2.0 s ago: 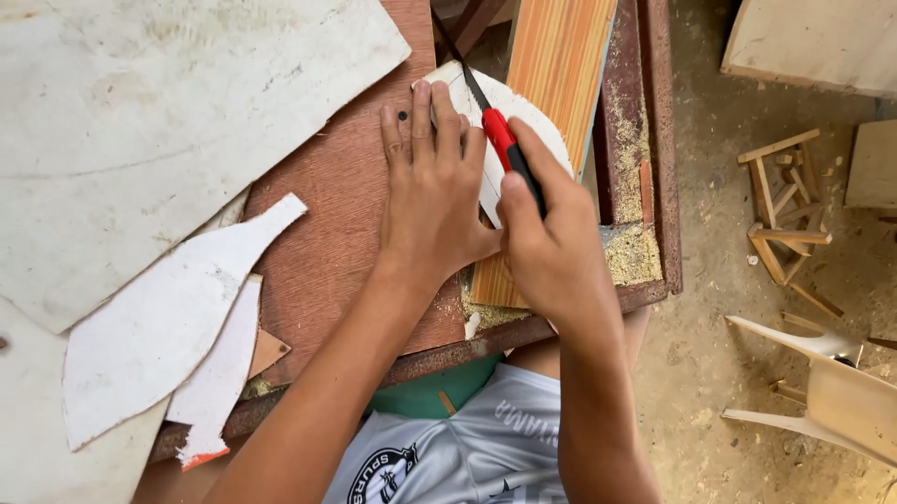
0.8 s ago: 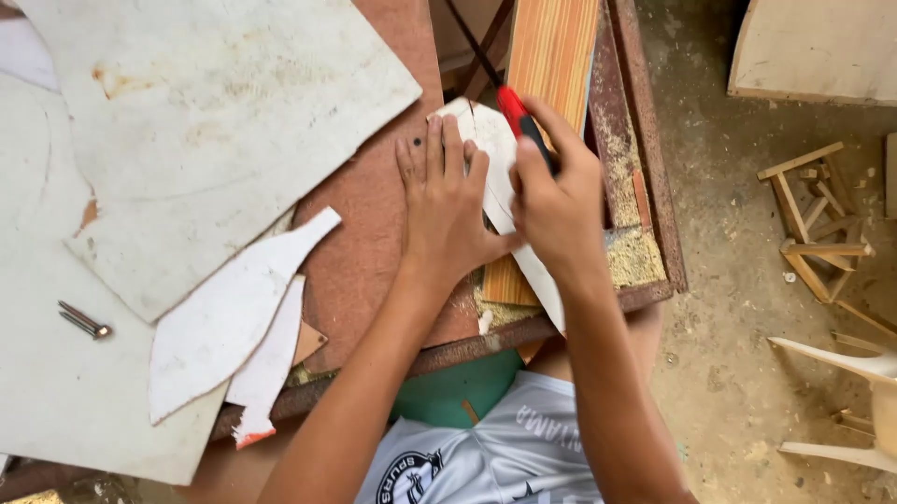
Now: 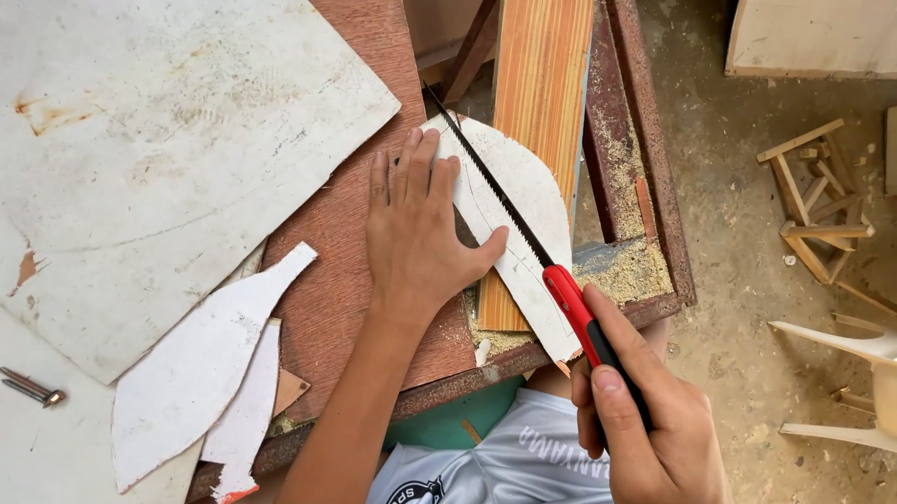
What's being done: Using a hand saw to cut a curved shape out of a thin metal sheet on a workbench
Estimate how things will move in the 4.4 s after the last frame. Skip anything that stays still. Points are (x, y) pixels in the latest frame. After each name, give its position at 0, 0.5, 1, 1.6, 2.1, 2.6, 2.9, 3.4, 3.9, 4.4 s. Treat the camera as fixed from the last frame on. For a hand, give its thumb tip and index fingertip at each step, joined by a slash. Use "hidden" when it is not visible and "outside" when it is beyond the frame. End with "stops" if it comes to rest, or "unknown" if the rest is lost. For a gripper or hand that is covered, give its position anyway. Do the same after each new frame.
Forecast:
hand saw with red and black handle: (556, 277) (593, 276) (609, 251) (569, 312) (590, 297) (605, 285) (577, 273) (582, 326) (511, 244) (476, 159)
white curved workpiece with traced line: (519, 217) (506, 231) (517, 219) (520, 217) (516, 218) (517, 220) (516, 219) (517, 216) (517, 211) (497, 196)
left hand: (504, 229)/(454, 167) (523, 261)/(456, 166) (536, 237)/(452, 155) (531, 252)/(449, 146) (534, 251)/(449, 146) (534, 252)/(448, 149) (535, 251)/(448, 147) (532, 249)/(448, 147) (522, 245)/(447, 151) (503, 224)/(444, 159)
right hand: (604, 373)/(593, 290) (657, 379)/(640, 291) (622, 365)/(647, 288) (604, 408)/(600, 328) (634, 401)/(639, 312) (650, 385)/(650, 299) (614, 367)/(617, 291) (628, 437)/(619, 338) (533, 327)/(521, 246) (500, 219)/(493, 161)

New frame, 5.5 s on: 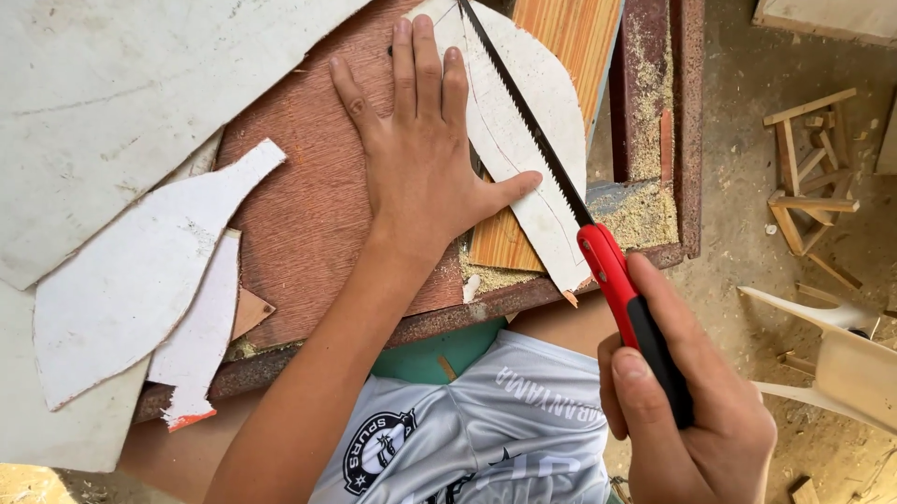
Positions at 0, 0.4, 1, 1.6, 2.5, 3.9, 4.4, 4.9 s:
hand saw with red and black handle: (594, 238) (596, 218) (515, 124) (485, 43) (597, 202) (585, 283) (524, 180) (473, 57)
white curved workpiece with traced line: (524, 126) (528, 129) (518, 126) (536, 75) (516, 139) (524, 123) (535, 123) (541, 124)
left hand: (535, 178)/(448, 46) (542, 174)/(447, 48) (540, 174)/(446, 49) (483, 151)/(453, 47) (450, 82)/(451, 74) (446, 96)/(443, 62) stops
right hand: (626, 353)/(644, 260) (634, 331)/(645, 232) (539, 216)/(545, 133) (498, 118)/(507, 50) (608, 300)/(635, 232) (622, 393)/(628, 306) (544, 278)/(541, 194) (485, 130)/(488, 57)

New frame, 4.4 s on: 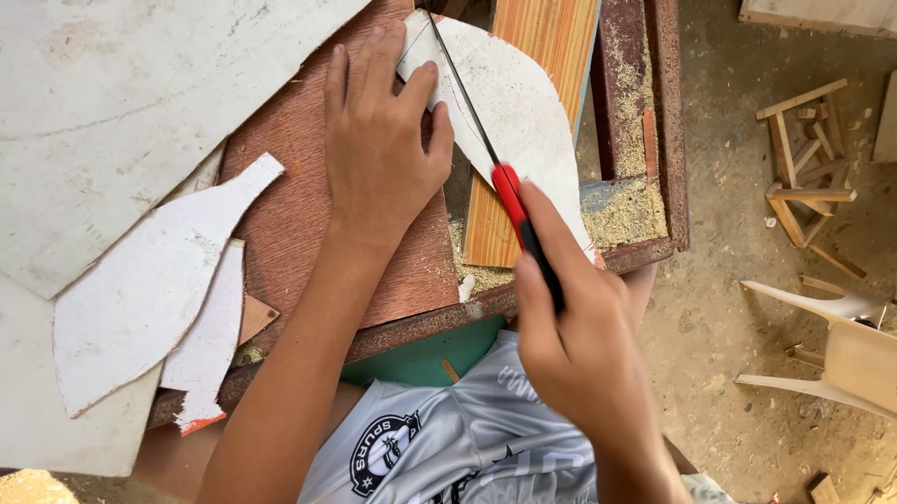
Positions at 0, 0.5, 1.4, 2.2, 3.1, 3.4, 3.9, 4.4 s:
hand saw with red and black handle: (503, 175) (453, 64) (534, 83) (723, 170) (689, 152) stops
white curved workpiece with traced line: (516, 123) (521, 123) (494, 133) (507, 144) stops
left hand: (439, 103)/(432, 72) (436, 105)/(433, 69) (432, 103)/(437, 84) (396, 68)/outside (415, 76)/outside (417, 79)/outside stops
right hand: (526, 265)/(520, 187) (467, 130)/(467, 64) (557, 167)/(569, 109) (698, 242)/(736, 195) (665, 223)/(697, 177) stops

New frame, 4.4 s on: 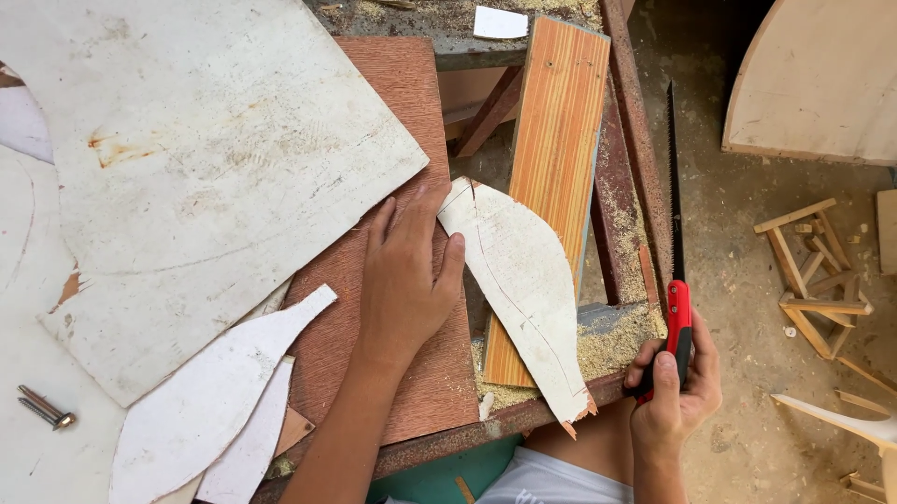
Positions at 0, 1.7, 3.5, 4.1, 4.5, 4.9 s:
hand saw with red and black handle: (678, 290) hidden (550, 379) (534, 362) (525, 313) (509, 256)
left hand: (455, 236)/(450, 185) (461, 235)/(456, 179) (475, 238)/(466, 192) (474, 237)/(466, 192) (475, 236)/(468, 190) (482, 245)/(473, 192)

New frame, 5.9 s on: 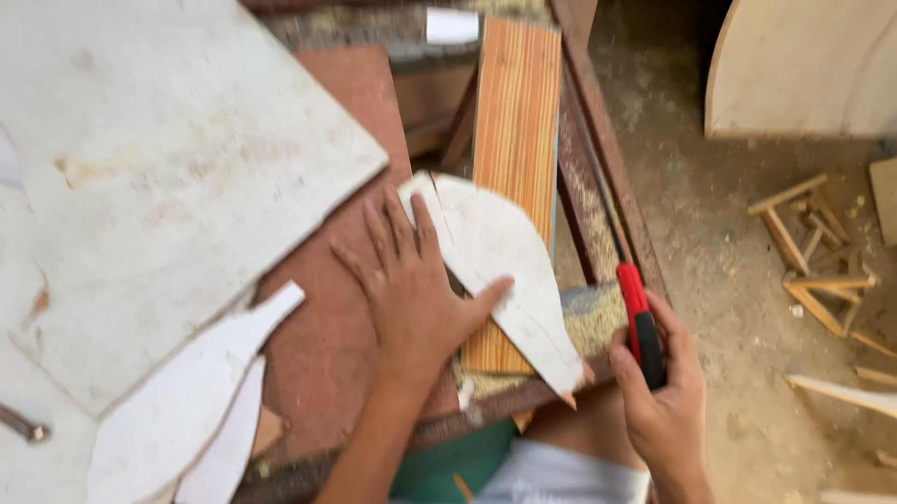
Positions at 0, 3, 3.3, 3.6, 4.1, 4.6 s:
hand saw with red and black handle: (628, 274) hidden hidden (315, 403) (618, 290) (546, 349)
right hand: (617, 346)/(644, 291) (384, 90)/(378, 20) (477, 214)/(472, 153) (466, 476)/(432, 401) (617, 437)/(590, 384) (577, 457)/(560, 459)

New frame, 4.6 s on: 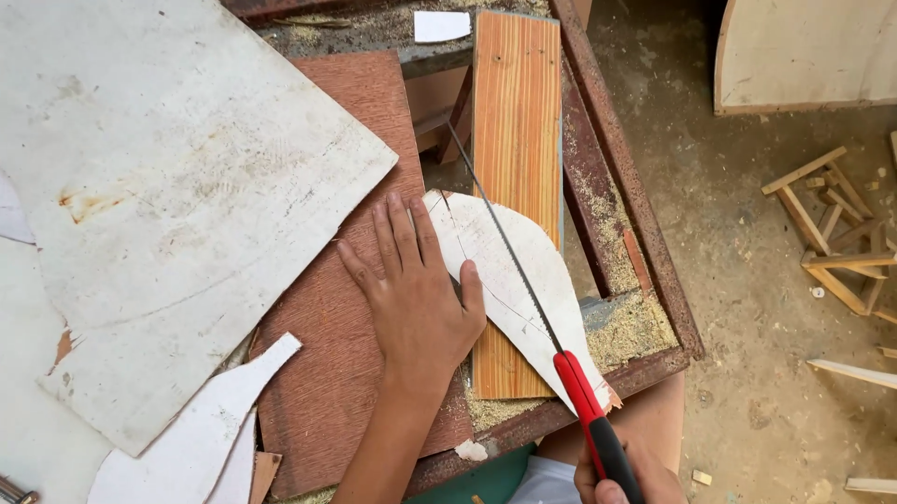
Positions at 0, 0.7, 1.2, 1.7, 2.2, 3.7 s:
hand saw with red and black handle: (566, 363) (571, 382) (574, 396) (574, 366) (528, 333) (558, 392)
left hand: (468, 262)/(416, 197) (485, 292)/(482, 243) (484, 290)/(482, 247) (479, 289)/(478, 251) (479, 289)/(478, 254) (527, 302)/(419, 207)

